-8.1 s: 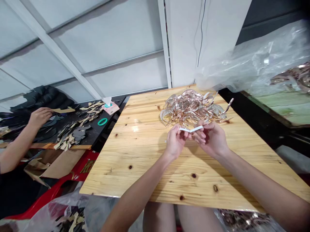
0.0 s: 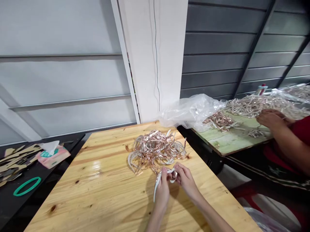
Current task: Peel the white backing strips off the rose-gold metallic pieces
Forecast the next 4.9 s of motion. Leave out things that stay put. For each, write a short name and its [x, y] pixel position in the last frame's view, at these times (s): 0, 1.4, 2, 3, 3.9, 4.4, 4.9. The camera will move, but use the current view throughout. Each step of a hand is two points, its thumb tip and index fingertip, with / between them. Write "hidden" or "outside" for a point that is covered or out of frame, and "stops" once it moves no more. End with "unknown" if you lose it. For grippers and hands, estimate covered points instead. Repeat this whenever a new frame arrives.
rose-gold metallic strip: [162, 173] [162, 175] [164, 176] [164, 172] [167, 167] [162, 169] [160, 171]
left hand: [165, 167]/[171, 174] [165, 168]/[174, 174] [171, 169]/[174, 176] [168, 168]/[176, 172] [174, 166]/[170, 164] [172, 165]/[171, 168] [173, 166]/[174, 176]
right hand: [174, 164]/[176, 173] [186, 155]/[184, 156] [173, 172]/[176, 178] [183, 163]/[189, 172] [175, 165]/[173, 167] [176, 158]/[178, 164] [179, 163]/[184, 172]

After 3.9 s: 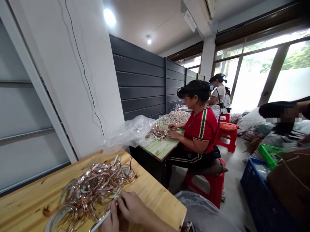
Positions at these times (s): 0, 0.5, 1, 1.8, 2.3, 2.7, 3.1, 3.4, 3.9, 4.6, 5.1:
rose-gold metallic strip: [109, 210] [102, 217] [100, 223] [103, 220] [92, 225] [93, 222] [96, 224] [97, 221] outside outside outside
white backing strip: hidden hidden hidden hidden [120, 203] [120, 201] [128, 195] [139, 183] [163, 203] outside outside
left hand: [118, 203]/[117, 203] [114, 204]/[117, 207] [115, 205]/[119, 215] [114, 204]/[118, 219] unknown
right hand: [118, 201]/[117, 204] [120, 192]/[123, 198] [123, 196]/[131, 202] [125, 191]/[131, 203] [114, 208]/[120, 215] [115, 210]/[118, 213] [123, 196]/[125, 196] [142, 184]/[143, 191] [163, 207]/[168, 214] outside outside/[118, 212]

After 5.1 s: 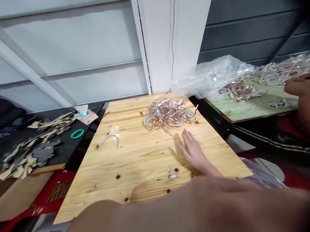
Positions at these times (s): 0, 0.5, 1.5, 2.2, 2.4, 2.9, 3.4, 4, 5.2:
rose-gold metallic strip: hidden [190, 113] [159, 139] [163, 145] [168, 146] [167, 144] [159, 140] [158, 135] [164, 137]
right hand: [179, 147]/[181, 132] [189, 110]/[190, 112] [169, 144]/[166, 143] [168, 133]/[168, 134] [168, 133]/[170, 135] [169, 135]/[172, 136] [172, 132]/[169, 134] [170, 136]/[170, 139] [174, 134]/[175, 136]

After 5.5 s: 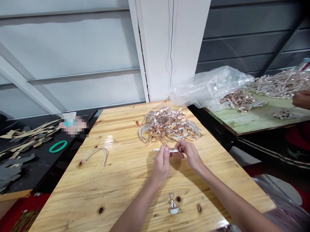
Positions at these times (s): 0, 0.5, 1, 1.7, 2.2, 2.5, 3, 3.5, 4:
rose-gold metallic strip: [167, 151] [164, 154] [171, 149] [172, 152] [175, 151] [176, 150] [166, 144] [166, 151] [165, 153]
left hand: [168, 149]/[172, 154] [169, 149]/[172, 156] [163, 146]/[168, 155] [171, 149]/[175, 156] [171, 148]/[174, 154] [172, 147]/[175, 152] [160, 146]/[164, 147] [163, 151]/[169, 149] [171, 149]/[172, 157]
right hand: [178, 142]/[178, 153] [173, 149]/[175, 156] [178, 142]/[183, 149] [179, 141]/[183, 150] [185, 138]/[190, 145] [188, 138]/[194, 143] [198, 131]/[191, 138] [171, 148]/[174, 153] [172, 150]/[176, 160]

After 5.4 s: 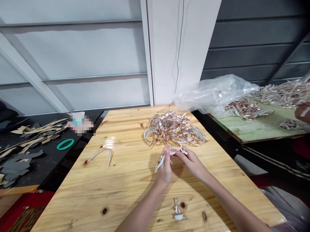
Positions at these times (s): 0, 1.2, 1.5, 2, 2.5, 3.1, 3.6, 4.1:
rose-gold metallic strip: [167, 155] [167, 155] [167, 156] [168, 159] [165, 164] [112, 155] [110, 171] [110, 171]
white backing strip: [183, 151] [191, 146] [194, 146] [190, 145] [226, 125] outside [178, 225] [173, 214]
left hand: [168, 151]/[175, 154] [175, 152]/[179, 159] [176, 152]/[180, 160] [178, 153]/[182, 161] [172, 159]/[176, 166] [113, 146]/[120, 147] [127, 143]/[129, 142] unknown
right hand: [176, 152]/[178, 157] [192, 144]/[198, 153] [198, 141]/[204, 149] [196, 139]/[202, 146] [226, 119]/[230, 127] [183, 214]/[169, 198] [180, 216]/[165, 205] [188, 202]/[174, 169]

